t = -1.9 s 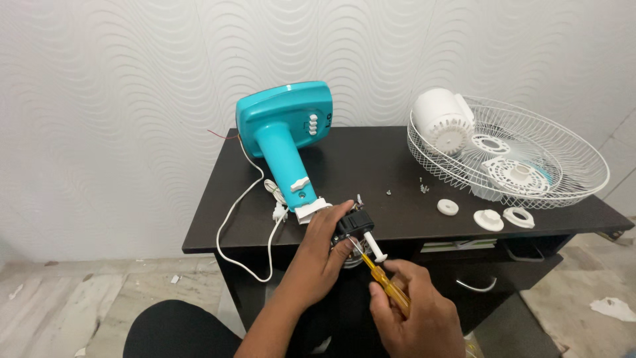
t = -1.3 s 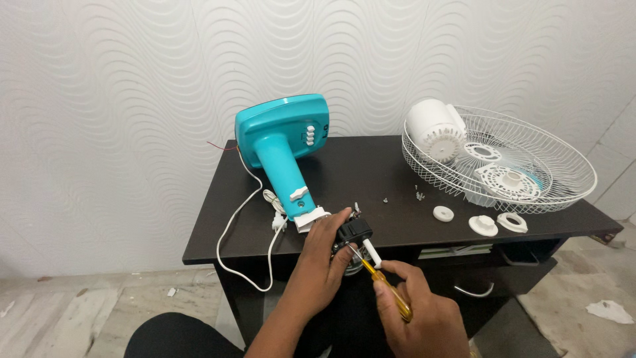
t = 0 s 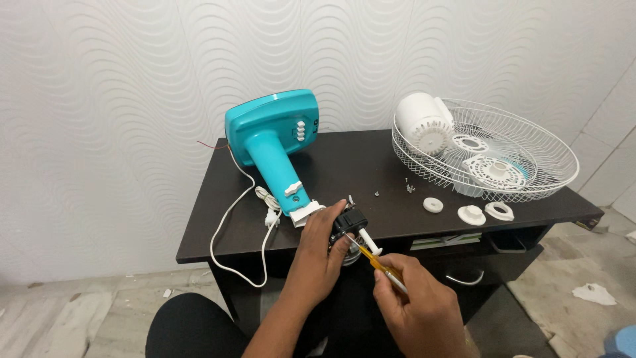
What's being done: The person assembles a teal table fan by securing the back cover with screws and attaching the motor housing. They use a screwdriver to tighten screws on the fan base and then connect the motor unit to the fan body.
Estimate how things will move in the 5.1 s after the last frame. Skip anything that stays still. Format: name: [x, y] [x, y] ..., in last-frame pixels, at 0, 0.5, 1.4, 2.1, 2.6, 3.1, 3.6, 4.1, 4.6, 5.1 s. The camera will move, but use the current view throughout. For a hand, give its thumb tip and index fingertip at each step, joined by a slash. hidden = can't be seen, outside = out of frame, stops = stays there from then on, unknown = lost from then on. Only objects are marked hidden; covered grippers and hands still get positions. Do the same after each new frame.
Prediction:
yellow-handled screwdriver: [379, 265] [375, 264] [379, 265] [372, 260] [367, 259] [371, 258] [368, 254] [363, 264] [364, 250] [359, 253]
left hand: [350, 237]/[340, 203] [350, 231]/[342, 202] [363, 235]/[352, 199] [368, 233]/[347, 197] stops
right hand: [379, 272]/[385, 260] [374, 270]/[379, 261] [377, 279]/[383, 261] [371, 270]/[368, 256] [369, 262]/[366, 258] [372, 262]/[374, 256] [371, 262]/[368, 248] [357, 271]/[371, 257] [363, 267]/[361, 245] [368, 250]/[360, 261]

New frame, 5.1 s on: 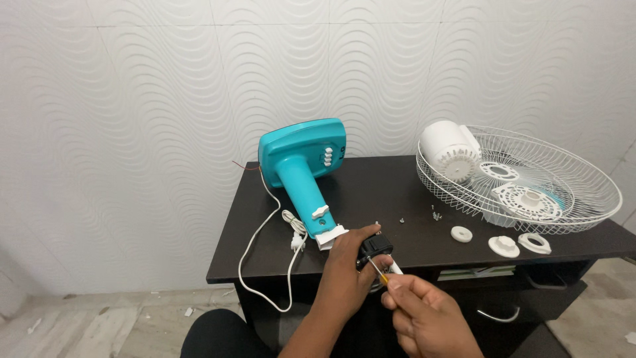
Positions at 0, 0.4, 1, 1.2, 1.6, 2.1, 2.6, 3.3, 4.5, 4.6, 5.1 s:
yellow-handled screwdriver: [386, 281] [394, 294] [387, 302] [391, 305] [425, 325] [422, 311] [403, 300] [397, 291] [394, 291] stops
fan motor with black gearbox and white knob: [376, 251] [375, 252] [377, 251] [378, 253] [379, 247] [361, 256] [358, 262] stops
left hand: [393, 260]/[375, 228] [393, 260]/[377, 228] [392, 261]/[377, 231] [396, 260]/[378, 233] [395, 251]/[379, 223] [371, 260]/[360, 234] [367, 268]/[356, 240] stops
right hand: [395, 280]/[387, 290] [395, 282]/[388, 291] [392, 287]/[374, 286] [400, 293]/[376, 294] [423, 328]/[419, 316] [414, 315]/[410, 290] [397, 310]/[393, 280] [399, 308]/[391, 282] [397, 306]/[392, 281] stops

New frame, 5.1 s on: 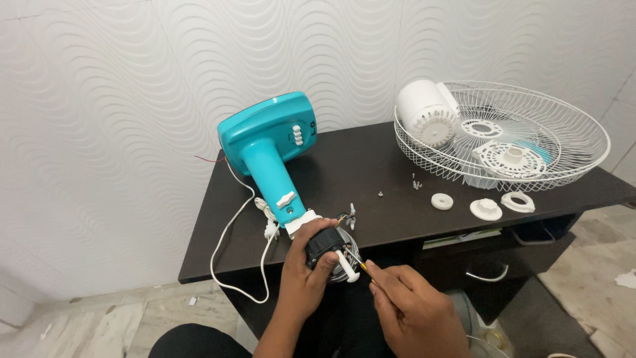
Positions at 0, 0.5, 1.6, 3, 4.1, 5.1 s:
yellow-handled screwdriver: [370, 273] [370, 275] [371, 275] [391, 277] [397, 267] [393, 271]
left hand: [336, 251]/[329, 223] [339, 251]/[332, 224] [341, 252]/[332, 226] [354, 249]/[339, 223] stops
right hand: [372, 290]/[367, 263] [375, 286]/[369, 264] [379, 292]/[372, 263] [393, 287]/[397, 277] [403, 279]/[403, 262] [393, 274]/[398, 264]

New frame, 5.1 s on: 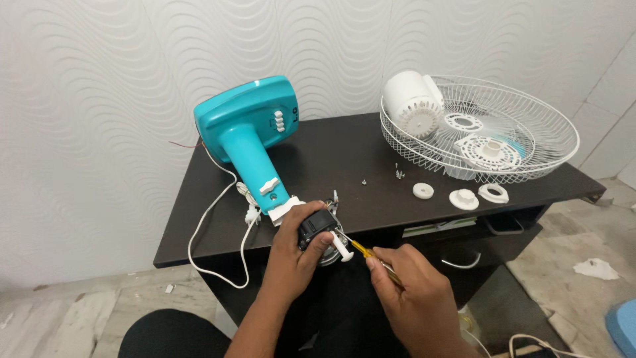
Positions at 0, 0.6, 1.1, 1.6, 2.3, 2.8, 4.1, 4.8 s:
right hand: [371, 261]/[376, 252] [373, 266]/[376, 256] [375, 264]/[377, 251] [369, 268]/[375, 247] [367, 255]/[375, 241] [366, 257]/[374, 250] [364, 255]/[370, 242] [365, 252]/[370, 239]

